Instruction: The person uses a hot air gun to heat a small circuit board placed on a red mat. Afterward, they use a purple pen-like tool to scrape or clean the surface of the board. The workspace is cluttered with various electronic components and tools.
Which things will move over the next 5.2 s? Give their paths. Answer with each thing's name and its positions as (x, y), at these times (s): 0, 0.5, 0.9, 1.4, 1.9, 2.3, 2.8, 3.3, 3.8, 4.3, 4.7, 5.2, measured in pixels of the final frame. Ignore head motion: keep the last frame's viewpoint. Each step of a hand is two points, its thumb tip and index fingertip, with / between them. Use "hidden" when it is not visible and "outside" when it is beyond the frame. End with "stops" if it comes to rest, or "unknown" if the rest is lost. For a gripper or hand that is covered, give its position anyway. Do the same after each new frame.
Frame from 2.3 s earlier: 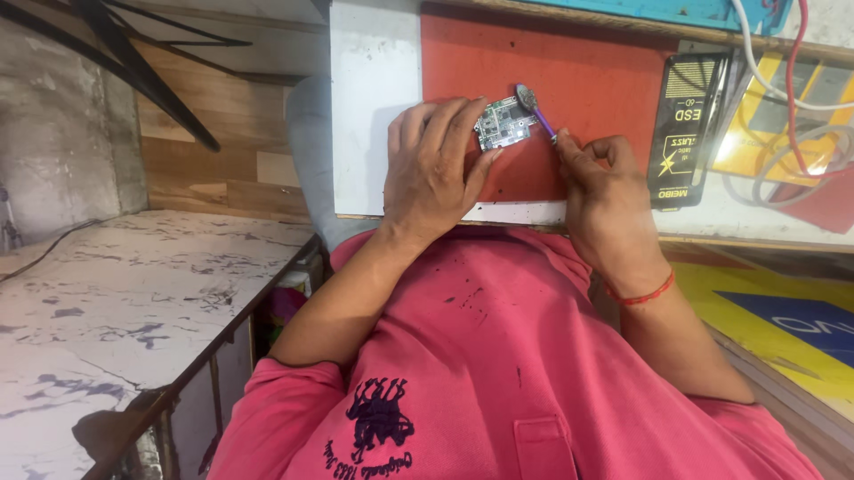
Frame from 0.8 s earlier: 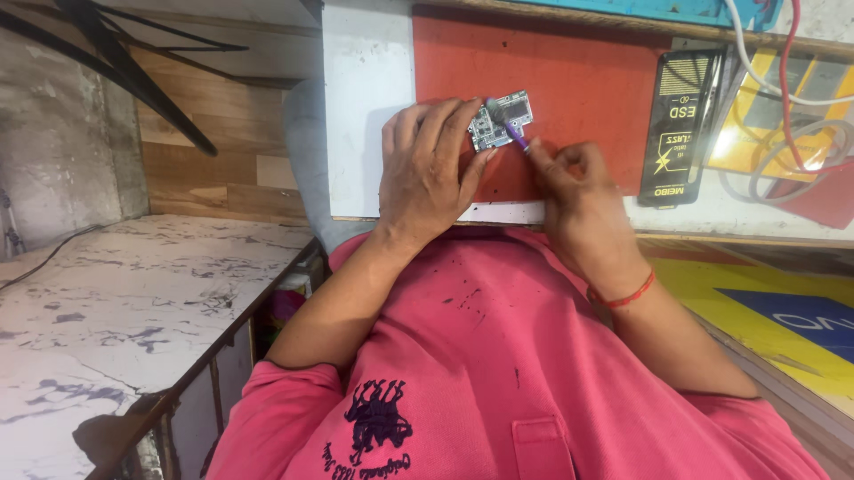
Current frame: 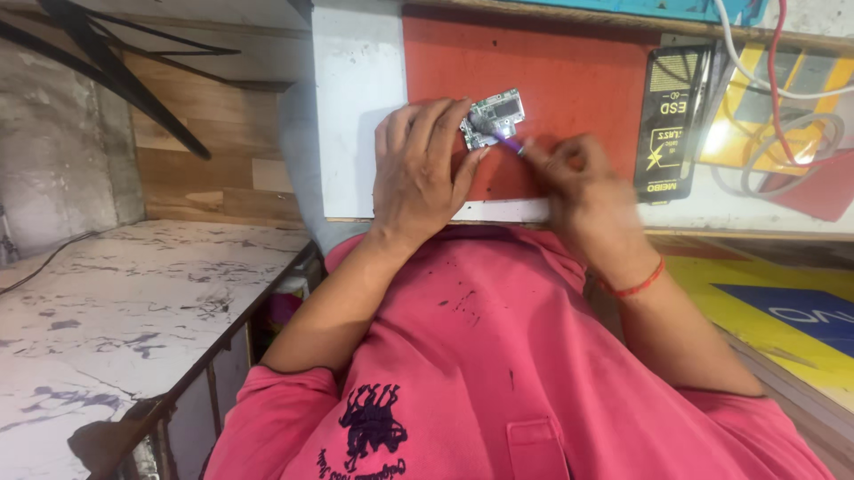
purple toothbrush: (519, 149) (525, 150) (510, 154) (514, 158) (535, 121) (527, 146) (503, 151) (516, 159) (498, 142) (582, 127) (550, 123) hidden
right hand: (560, 176)/(535, 138) (561, 180)/(530, 145) (548, 187)/(528, 148) (542, 193)/(518, 158) (548, 185)/(542, 126) (555, 177)/(536, 136) (552, 179)/(516, 136) (541, 191)/(512, 141) (536, 188)/(506, 145) (584, 164)/(577, 126) (564, 175)/(544, 130) (853, 231)/outside

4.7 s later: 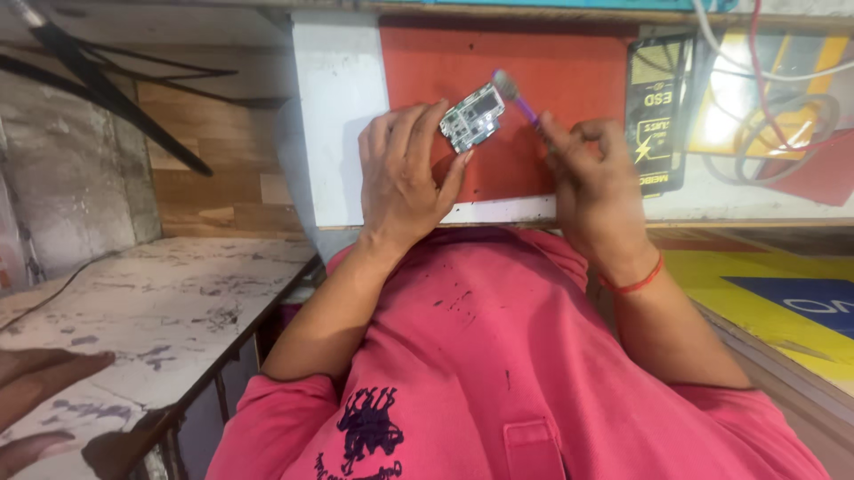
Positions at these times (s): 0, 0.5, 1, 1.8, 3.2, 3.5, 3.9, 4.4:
small green circuit board: (472, 117) (478, 112) (475, 115) (474, 115) (461, 131) (464, 128) (461, 126) (477, 109)
purple toothbrush: (536, 123) hidden hidden (497, 155) (480, 159) (491, 154) (480, 160) (531, 125)
left hand: (465, 153)/(441, 98) (472, 151)/(450, 97) (471, 152)/(448, 98) (463, 153)/(435, 100) (446, 171)/(414, 108) (448, 166)/(414, 108) (449, 164)/(416, 109) (465, 147)/(443, 103)
right hand: (554, 174)/(530, 130) outside (840, 161)/(847, 147) (547, 182)/(510, 139) (537, 180)/(486, 150) (542, 173)/(492, 144) (525, 203)/(491, 155) (553, 184)/(529, 131)

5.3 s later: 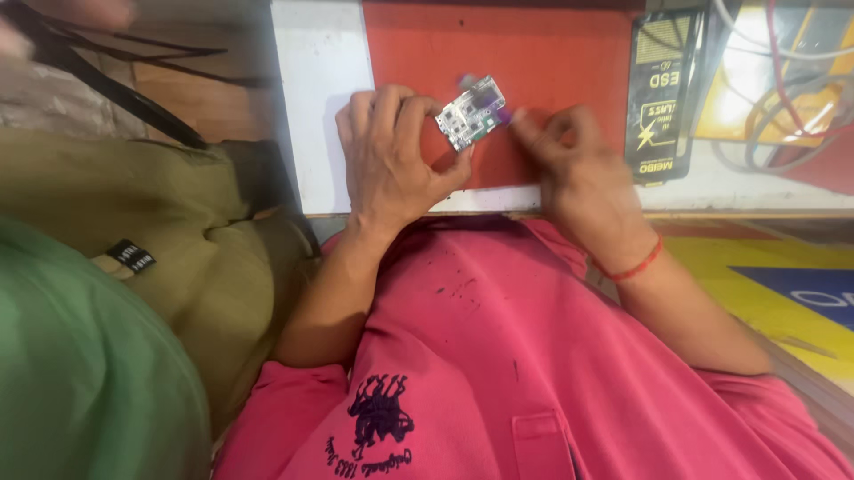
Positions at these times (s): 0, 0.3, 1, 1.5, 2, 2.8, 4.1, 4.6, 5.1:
purple toothbrush: (508, 117) (498, 150) (496, 137) (507, 133) (494, 147) (497, 155) (496, 153) (495, 155) (506, 142)
right hand: (537, 180)/(515, 131) (550, 179)/(512, 128) (526, 186)/(504, 127) (523, 194)/(514, 121) (528, 184)/(500, 137) (516, 183)/(505, 145) (517, 183)/(506, 146) (518, 184)/(505, 146) (526, 178)/(511, 133)

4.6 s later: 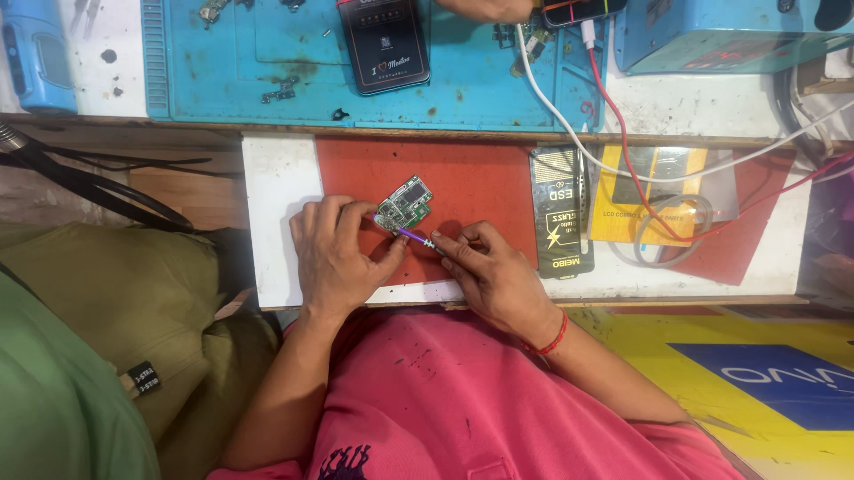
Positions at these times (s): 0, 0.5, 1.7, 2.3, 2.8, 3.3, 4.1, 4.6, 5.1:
purple toothbrush: (427, 243) (435, 232) (429, 234) (436, 215) (432, 219) (426, 230) (437, 221) (425, 222) (420, 211)
left hand: (401, 239)/(374, 210) (401, 237)/(372, 209) (404, 234)/(374, 208) (404, 235)/(375, 208) (402, 232)/(373, 205) (402, 233)/(374, 205) (398, 232)/(374, 210) (394, 225)/(372, 200) (396, 220)/(370, 194)
right hand: (448, 266)/(434, 236) (455, 261)/(437, 226) (470, 263)/(432, 226) (476, 251)/(444, 214) (472, 250)/(438, 217) (466, 266)/(431, 221) (467, 246)/(442, 219) (466, 237)/(434, 213) (464, 228)/(436, 203)

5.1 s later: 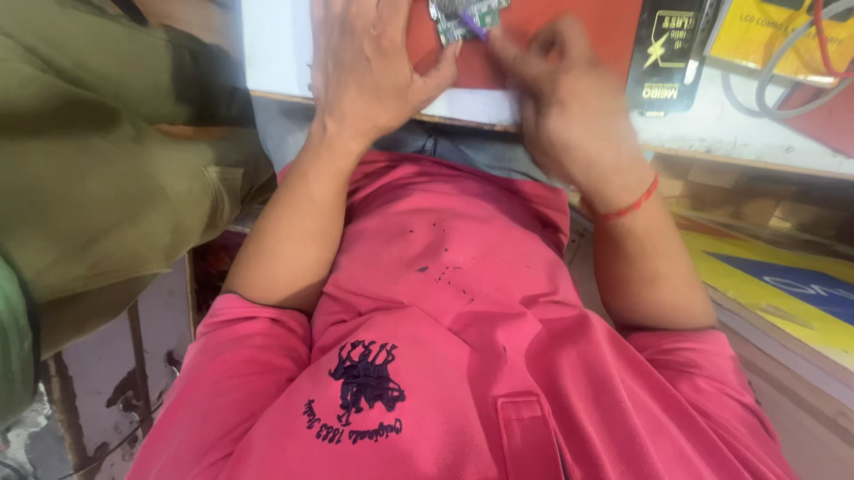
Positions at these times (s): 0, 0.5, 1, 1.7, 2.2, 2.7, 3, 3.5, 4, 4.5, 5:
small green circuit board: (467, 15) (493, 13) outside outside outside outside outside outside outside outside outside
purple toothbrush: (487, 39) (530, 37) (537, 6) outside outside outside (565, 29) (531, 35) (540, 21) (559, 0) (528, 40)
left hand: (447, 49)/outside (471, 49)/outside (482, 40)/outside (483, 22)/outside (483, 30)/outside (491, 20)/outside (495, 14)/outside (494, 13)/outside (495, 9)/outside (493, 16)/outside (495, 20)/outside
right hand: (541, 76)/(513, 29) (548, 95)/(538, 39) (570, 75)/(547, 4) (595, 59)/outside (584, 76)/outside (588, 69)/(572, 1) (588, 96)/(576, 17) (583, 88)/(558, 13) (585, 70)/outside (588, 68)/outside (572, 84)/(544, 15)

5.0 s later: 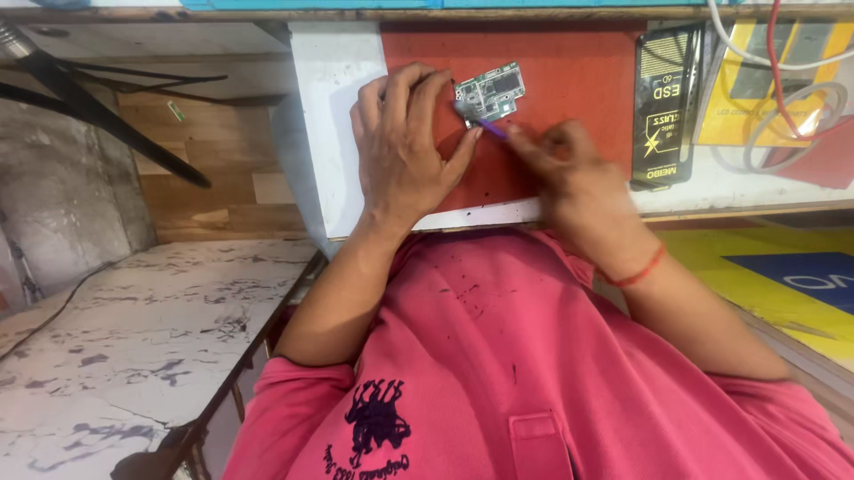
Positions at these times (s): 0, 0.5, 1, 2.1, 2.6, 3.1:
purple toothbrush: (507, 136) (533, 126) (539, 99) (518, 142) (524, 139) (541, 119)
left hand: (476, 130)/(444, 71) (477, 128)/(456, 80) (480, 131)/(457, 96) (489, 131)/(457, 82) (487, 131)/(456, 87) (487, 134)/(456, 91)
right hand: (554, 161)/(515, 117) (574, 168)/(543, 117) (554, 162)/(530, 120) (567, 162)/(533, 116) (565, 161)/(534, 116) (574, 154)/(539, 111)

